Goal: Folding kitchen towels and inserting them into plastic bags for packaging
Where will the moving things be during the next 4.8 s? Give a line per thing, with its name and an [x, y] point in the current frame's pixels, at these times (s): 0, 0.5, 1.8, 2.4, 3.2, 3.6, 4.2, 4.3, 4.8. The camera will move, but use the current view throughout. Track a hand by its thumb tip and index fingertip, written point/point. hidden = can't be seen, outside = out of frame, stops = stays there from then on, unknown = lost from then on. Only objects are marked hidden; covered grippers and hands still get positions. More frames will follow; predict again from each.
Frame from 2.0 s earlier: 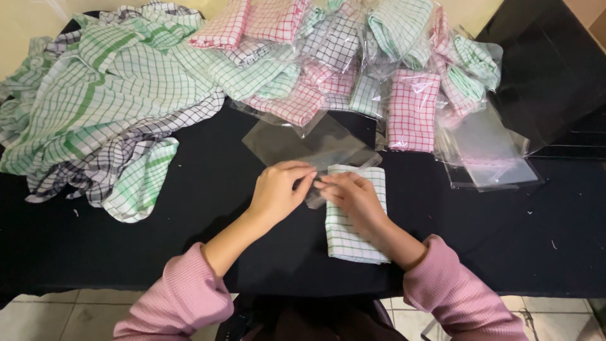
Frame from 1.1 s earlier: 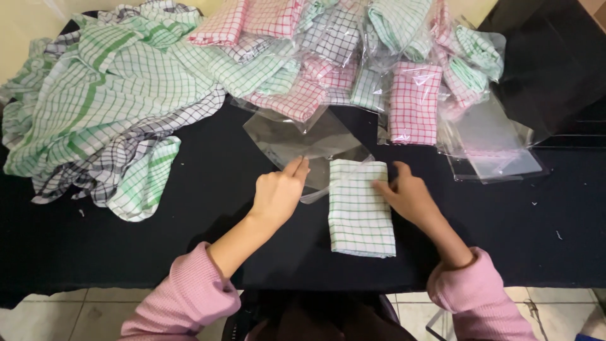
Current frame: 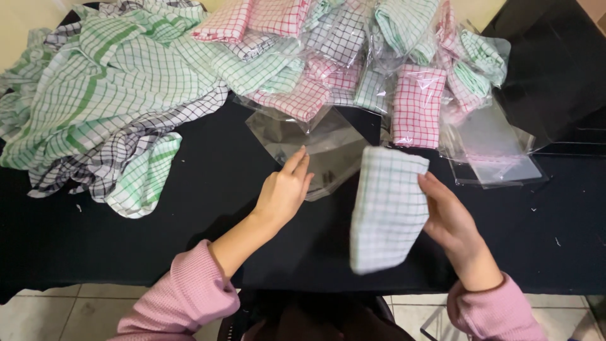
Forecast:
folded green checked towel: [388, 208] [354, 208] [341, 203] [337, 196] [344, 195] [344, 194] [340, 192] [338, 190] [308, 163]
clear plastic bag: [306, 148] [306, 138] [313, 136] [292, 134] [290, 135] [298, 132] [306, 107] [312, 119] [259, 111]
left hand: [310, 175]/[307, 157] [320, 186]/[324, 165] [325, 177]/[334, 172] [319, 170]/[314, 160] [325, 186]/[339, 178] [320, 183]/[311, 163] [321, 167]/[318, 145] [325, 167]/[322, 148] [286, 143]/[282, 131]
right hand: [415, 174]/[409, 171] [369, 172]/[372, 167] [339, 164]/[331, 166] [333, 149]/[325, 155] [338, 150]/[350, 145] [344, 147]/[345, 142] [357, 147]/[383, 145] [354, 146]/[384, 146] [348, 169]/[330, 160]

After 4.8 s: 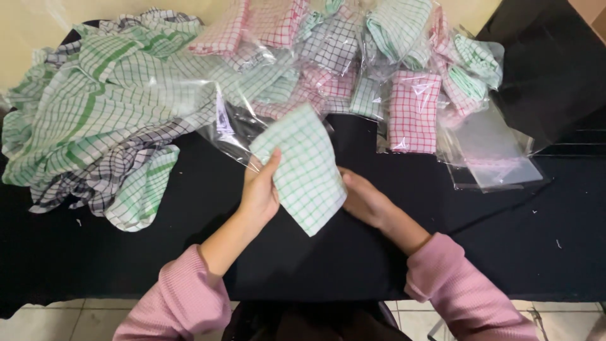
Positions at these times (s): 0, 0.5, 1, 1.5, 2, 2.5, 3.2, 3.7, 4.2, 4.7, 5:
folded green checked towel: [300, 169] [315, 155] [325, 166] [319, 171] [306, 174] [307, 175] [299, 181] [293, 163] [292, 168] [331, 147] [317, 150]
clear plastic bag: [251, 118] [263, 131] [260, 155] [253, 156] [250, 156] [257, 165] [287, 174] [290, 166] [298, 172] [335, 161] [323, 162]
left hand: [278, 149]/[275, 138] [291, 155]/[290, 145] [336, 215]/[317, 222] [318, 220]/[325, 166] [319, 198]/[310, 164] [289, 220]/[313, 172] [334, 217]/[346, 185] [330, 216]/[348, 184] [325, 207]/[340, 193] [305, 173]/[272, 145] [297, 161]/[287, 154]
right hand: [340, 173]/[324, 165] [339, 166]/[337, 166] [348, 166]/[346, 168] [341, 171]/[339, 170] [335, 173]/[330, 170] [333, 177]/[335, 169] [334, 187]/[338, 179] [334, 180]/[335, 180] [362, 150]/[349, 170] [366, 153]/[359, 147] [353, 164]/[347, 157]

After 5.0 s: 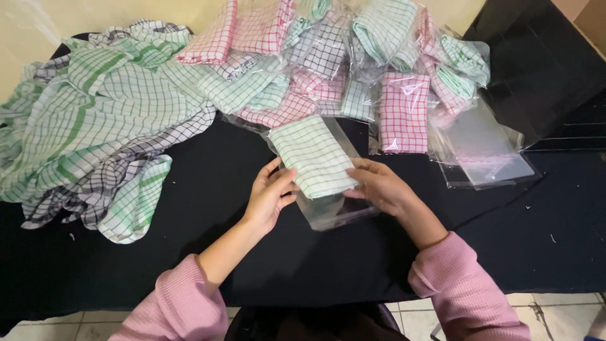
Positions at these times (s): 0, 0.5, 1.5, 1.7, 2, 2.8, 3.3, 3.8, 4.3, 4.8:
folded green checked towel: [312, 156] outside [384, 29] stops
clear plastic bag: [319, 169] [436, 2] [385, 34] stops
white towel with green stripes and checks: [109, 112] [109, 112] [109, 112] [109, 112] [109, 112] [126, 105] [282, 201] [294, 201] [286, 204] [317, 238]
left hand: [293, 169]/[283, 161] [277, 163]/[284, 158] [276, 173]/[280, 163] [272, 173]/[270, 160] [162, 126]/[163, 127] [50, 32]/[46, 47] [296, 122]/[307, 109] [301, 168]/[299, 161] [264, 243]/[259, 239] [191, 280]/[184, 269]
right hand: [349, 169]/[343, 162] [462, 11]/outside [435, 49]/[441, 43] [430, 131]/[431, 123] [431, 188]/[434, 175] [426, 185]/[427, 169] [357, 219]/[354, 179] [346, 198]/[340, 178] [342, 218]/[337, 209] [438, 210]/[438, 210]

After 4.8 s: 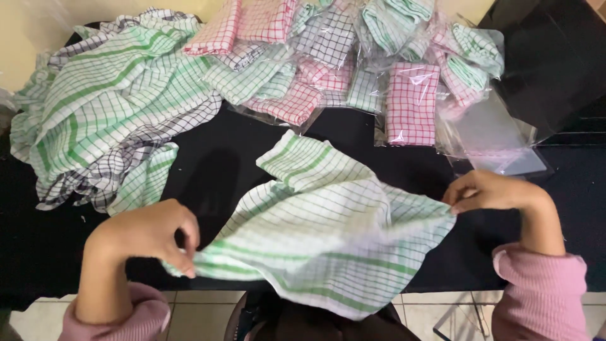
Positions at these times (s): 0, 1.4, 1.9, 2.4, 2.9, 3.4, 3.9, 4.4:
white towel with green stripes and checks: [322, 232] [313, 158] [313, 163] [317, 174] [315, 178] [330, 209] [330, 190] [333, 166]
left hand: [197, 269]/[190, 258] [205, 92]/[200, 89] [218, 172]/[194, 153] [199, 211]/[207, 204] [188, 240]/[202, 223] [156, 316]/[179, 293] [185, 256]/[181, 253] [203, 167]/[205, 162]
right hand: [448, 208]/[448, 207] [460, 75]/[467, 70] [416, 196]/[432, 164] [443, 224]/[430, 195] [454, 260]/[440, 235] [527, 315]/[503, 299] [492, 259]/[480, 251] [449, 168]/[448, 172]

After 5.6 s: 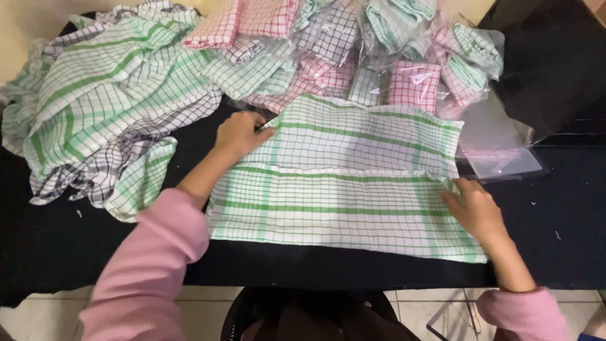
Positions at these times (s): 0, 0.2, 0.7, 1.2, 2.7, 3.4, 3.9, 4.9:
white towel with green stripes and checks: [346, 180] [345, 178] [336, 179] [333, 177] [332, 191] [333, 189] [334, 189] [333, 219]
left hand: [274, 130]/[263, 126] [265, 111]/[267, 113] [238, 147]/[214, 138] [218, 184]/[209, 188] [228, 178]/[218, 168] [241, 211]/[250, 188] [254, 121]/[253, 99] [207, 237]/[213, 230]
right hand: [443, 193]/[453, 183] [448, 187]/[453, 189] [444, 190]/[449, 175] [454, 169]/[459, 169] [449, 187]/[454, 176] [419, 208]/[417, 185] [424, 142]/[418, 125] [473, 247]/[452, 232]

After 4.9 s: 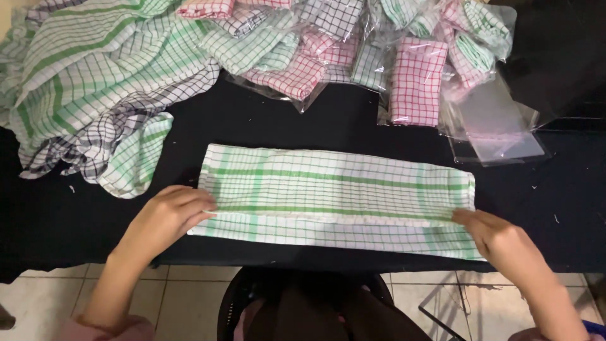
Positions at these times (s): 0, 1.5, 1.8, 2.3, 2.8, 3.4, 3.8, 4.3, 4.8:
white towel with green stripes and checks: [336, 201] [340, 204] [340, 188] [336, 164] [337, 168] [349, 164] [382, 166] [380, 169] [377, 169]
left hand: [208, 217]/[213, 210] [224, 169]/[203, 177] [219, 145]/[199, 141] [228, 171]/[224, 129] [216, 199]/[219, 130] [252, 186]/[256, 98] [351, 178]/[346, 104] [326, 184]/[326, 150] [330, 192]/[326, 148]
right hand: [476, 231]/[455, 216] [453, 191]/[455, 187] [477, 166]/[483, 167] [451, 167]/[458, 160] [392, 152]/[396, 124] [305, 127]/[299, 120] [357, 104]/[324, 128] [343, 151]/[351, 131] [350, 169]/[355, 137]

